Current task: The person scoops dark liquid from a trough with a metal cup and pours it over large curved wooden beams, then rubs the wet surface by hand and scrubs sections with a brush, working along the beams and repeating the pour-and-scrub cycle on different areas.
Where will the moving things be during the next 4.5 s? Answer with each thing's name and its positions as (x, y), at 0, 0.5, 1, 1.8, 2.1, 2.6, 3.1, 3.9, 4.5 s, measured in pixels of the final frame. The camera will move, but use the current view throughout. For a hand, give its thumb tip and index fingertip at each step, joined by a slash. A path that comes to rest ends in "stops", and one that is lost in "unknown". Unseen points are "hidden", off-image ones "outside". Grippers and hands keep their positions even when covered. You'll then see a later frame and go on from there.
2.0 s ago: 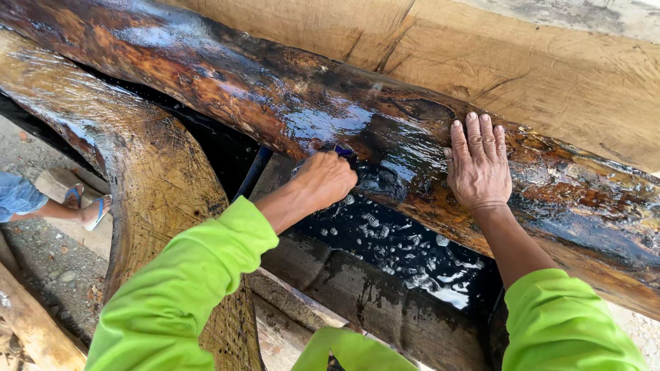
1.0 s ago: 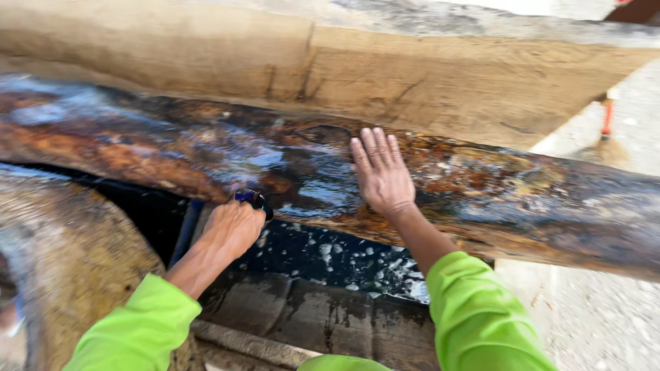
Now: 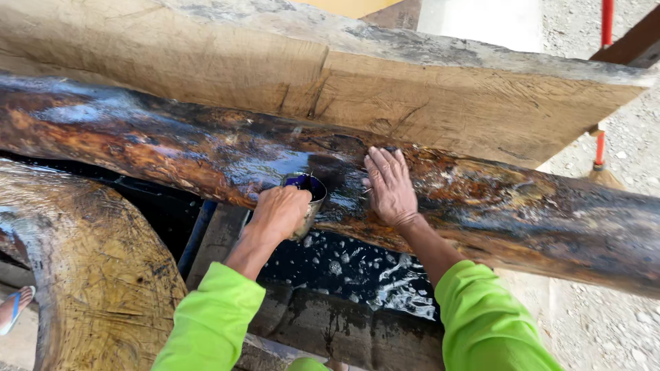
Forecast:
metal cup with dark blue interior: (301, 203) (350, 285) (370, 337) outside outside outside outside outside outside
left hand: (295, 207)/(297, 208) (346, 296)/(348, 293) (379, 364)/(373, 357) outside outside outside outside outside outside
right hand: (365, 182)/(367, 158) (393, 311)/(391, 313) (394, 326)/(377, 328) outside outside outside outside outside outside

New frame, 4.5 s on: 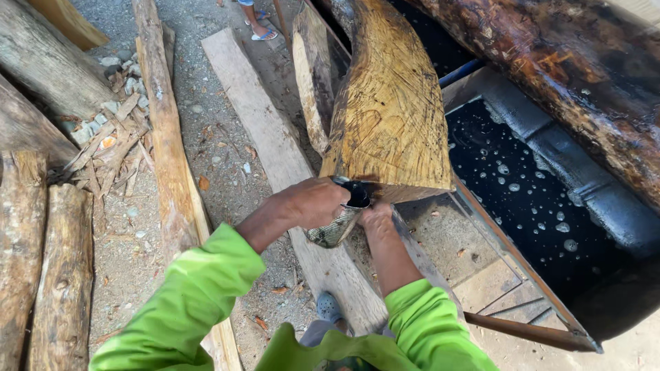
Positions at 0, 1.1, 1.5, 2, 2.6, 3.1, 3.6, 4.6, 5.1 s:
metal cup with dark blue interior: (338, 214) (391, 220) (327, 239) (292, 263) (311, 216) (284, 247) (310, 237) (264, 248) (291, 218)
left hand: (337, 210)/(335, 208) (395, 213)/(387, 209) (318, 257)/(316, 252) (288, 268)/(282, 267) (317, 197)/(313, 196) (278, 256)/(273, 254) (312, 222)/(304, 224) (261, 249)/(256, 249) (288, 226)/(286, 222)
right hand: (378, 186)/(361, 173) (412, 178)/(401, 173) (423, 191)/(408, 182) (376, 200)/(354, 188) (354, 188)/(343, 174) (362, 201)/(343, 184) (369, 193)/(351, 179) (366, 196)/(345, 192) (366, 195)/(350, 190)

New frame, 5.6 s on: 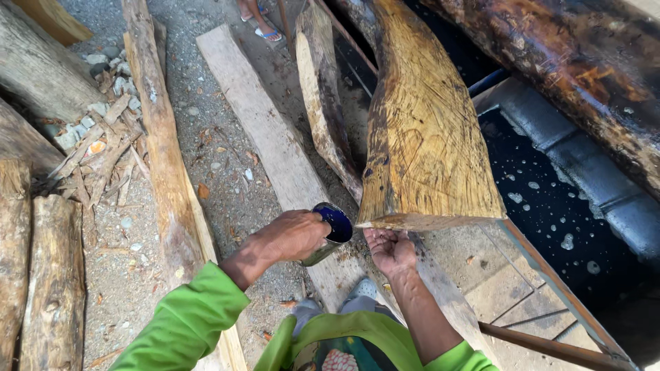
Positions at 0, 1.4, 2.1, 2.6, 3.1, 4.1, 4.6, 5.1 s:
metal cup with dark blue interior: (326, 232) (370, 163) (365, 160) (360, 180) (368, 185) (367, 117) (397, 88) (407, 104)
left hand: (317, 240)/(315, 240) (345, 166)/(342, 156) (364, 164)/(369, 161) (363, 186)/(368, 179) (363, 181)/(370, 172) (362, 115)/(364, 106) (398, 115)/(392, 113) (396, 136)/(396, 135)
right hand: (402, 224)/(389, 222) (399, 238)/(399, 229) (397, 243)/(410, 229) (398, 235)/(410, 226) (397, 226)/(409, 225) (422, 185)/(438, 198) (417, 156)/(440, 169) (403, 160)/(438, 164)

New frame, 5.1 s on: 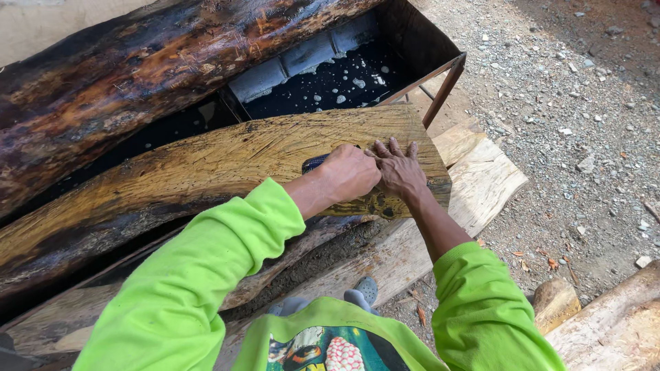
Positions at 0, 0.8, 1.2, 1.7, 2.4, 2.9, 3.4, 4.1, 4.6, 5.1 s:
metal cup with dark blue interior: (322, 168) (328, 214) (330, 200) (346, 219) (324, 210) (342, 221) (350, 207) (383, 215) (300, 233) (322, 220)
left hand: (364, 180)/(356, 181) (343, 192)/(333, 197) (329, 203)/(322, 204) (367, 204)/(359, 203) (328, 209)/(318, 205) (357, 201)/(356, 205) (349, 215)/(338, 210) (389, 193)/(390, 198) (306, 236)/(294, 232) (331, 203)/(330, 204)
right hand: (364, 180)/(366, 148) (390, 187)/(389, 162) (383, 210)/(371, 182) (390, 235)/(394, 208) (399, 221)/(410, 191) (397, 220)/(412, 190) (391, 224)/(397, 195) (398, 221)/(402, 195) (375, 229)/(374, 201) (355, 225)/(354, 197)

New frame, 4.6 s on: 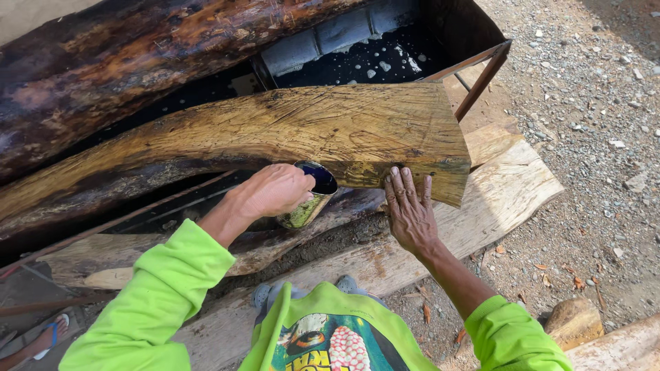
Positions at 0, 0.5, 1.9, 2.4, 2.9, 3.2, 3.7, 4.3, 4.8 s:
metal cup with dark blue interior: (306, 194) (331, 186) (296, 175) (216, 199) (291, 168) (290, 157) (205, 173) (235, 142) (183, 165)
left hand: (312, 197)/(301, 192) (342, 169)/(341, 171) (301, 149)/(298, 157) (229, 190)/(222, 185) (299, 157)/(295, 159) (294, 149)/(287, 149) (207, 175)/(196, 175) (272, 148)/(269, 149) (178, 167)/(172, 175)
right hand: (384, 205)/(387, 176) (365, 198)/(367, 170) (327, 190)/(325, 163) (324, 191)/(324, 163) (324, 187)/(321, 160) (325, 183)/(323, 158) (292, 170)/(286, 149) (282, 165)/(286, 145) (286, 167)/(286, 142)

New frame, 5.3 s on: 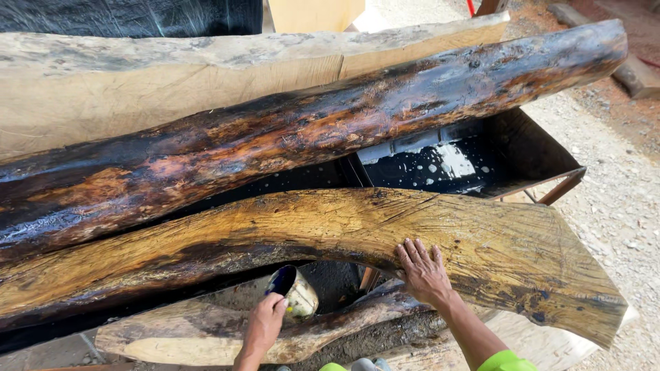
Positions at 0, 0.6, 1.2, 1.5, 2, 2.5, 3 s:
metal cup with dark blue interior: (293, 291) (286, 289) outside outside (236, 310) (313, 171) (330, 180)
left hand: (285, 300)/(283, 301) (283, 299)/(280, 298) outside outside (237, 327)/(235, 324) (307, 191)/(309, 187) (320, 184)/(320, 187)
right hand: (399, 270)/(399, 245) (402, 268)/(403, 243) (410, 269)/(408, 243) (406, 270)/(405, 244) (399, 271)/(401, 246) (399, 264)/(401, 240) (396, 255)/(399, 231)

